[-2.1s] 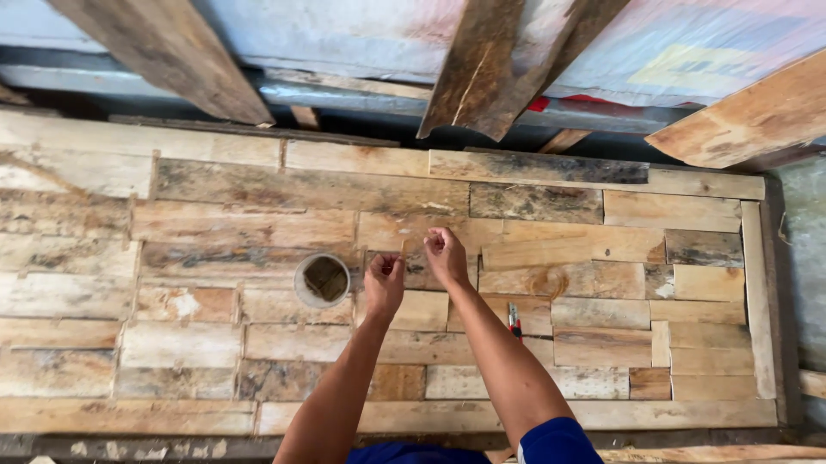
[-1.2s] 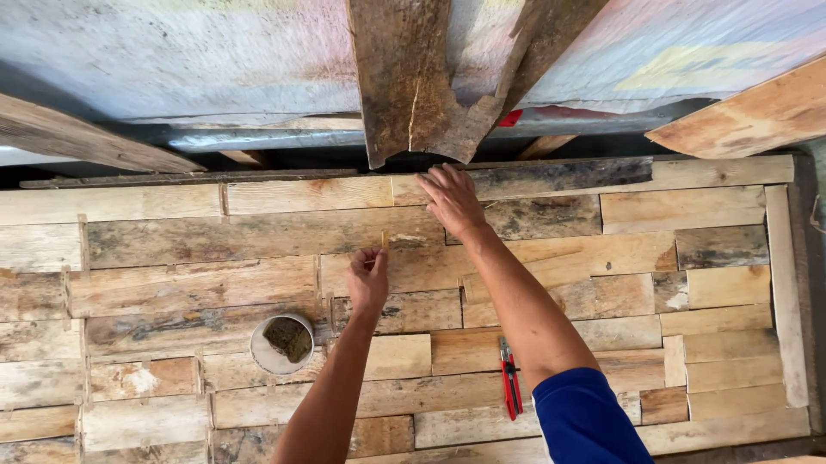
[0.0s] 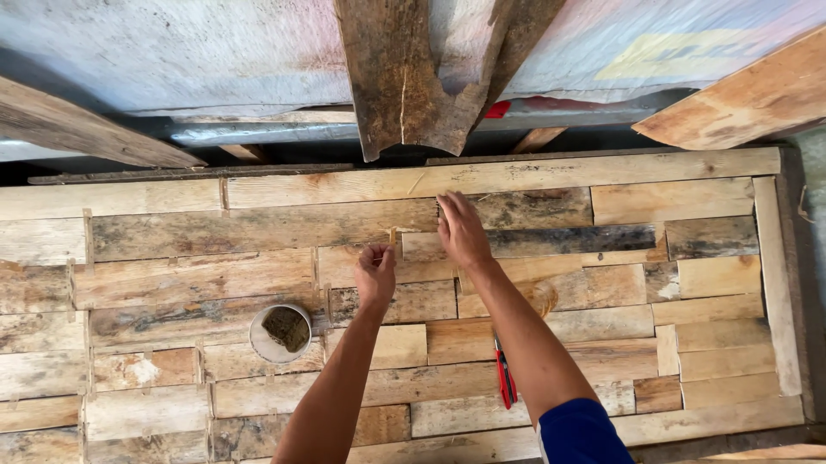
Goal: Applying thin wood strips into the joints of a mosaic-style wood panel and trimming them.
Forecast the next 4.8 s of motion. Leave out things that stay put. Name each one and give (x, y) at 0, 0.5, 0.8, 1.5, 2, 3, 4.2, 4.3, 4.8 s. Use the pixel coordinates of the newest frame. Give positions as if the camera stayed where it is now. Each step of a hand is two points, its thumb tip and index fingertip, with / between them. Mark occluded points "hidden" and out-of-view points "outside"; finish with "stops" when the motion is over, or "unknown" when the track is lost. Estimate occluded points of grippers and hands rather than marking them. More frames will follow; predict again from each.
thin wood strip: (392, 237) (384, 237) (375, 233) (332, 215) (319, 210) stops
left hand: (390, 247)/(392, 252) (383, 245)/(386, 251) (376, 242)/(378, 247) (327, 225)/(329, 230) (317, 217)/(322, 227) (320, 218)/(325, 228) (325, 216)/(323, 225) stops
right hand: (438, 219)/(438, 196) (433, 205)/(432, 184) (432, 202)/(433, 187) (343, 204)/(343, 195) (322, 202)/(333, 199) (320, 205)/(337, 200) (316, 212)/(336, 201) stops

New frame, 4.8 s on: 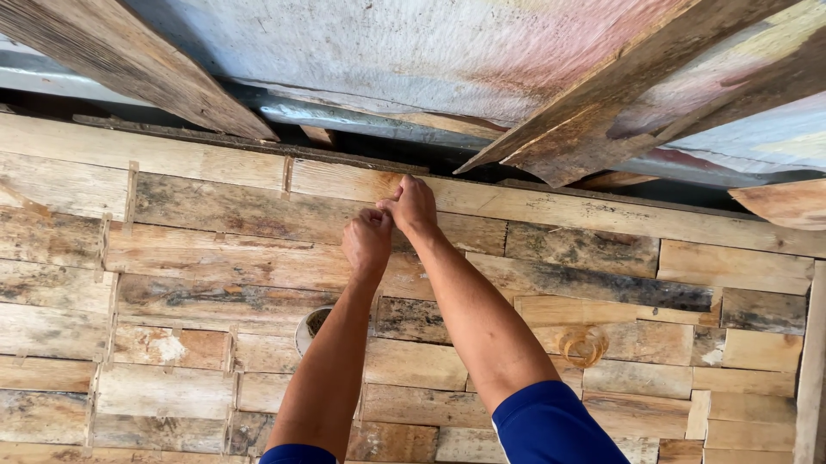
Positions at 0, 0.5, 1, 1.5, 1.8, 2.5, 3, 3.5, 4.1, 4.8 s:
thin wood strip: (382, 210) (383, 212) (379, 201) (381, 201) (384, 203) (414, 235) (441, 256) (443, 252) hidden hidden
left hand: (388, 213)/(381, 219) (393, 216)/(384, 220) (371, 205)/(371, 212) (375, 205)/(373, 212) (374, 205)/(376, 207) (403, 231)/(413, 238) (423, 252)/(442, 262) (417, 249)/(425, 247) (441, 286)/(439, 258) (452, 285)/(443, 250)
right hand: (378, 206)/(401, 197) (379, 204)/(403, 196) (382, 196)/(403, 195) (386, 199)/(408, 197) (392, 192)/(408, 195) (421, 244)/(420, 240) (452, 270)/(452, 265) (460, 268)/(461, 269) (486, 263)/(488, 260) (492, 265)/(495, 261)

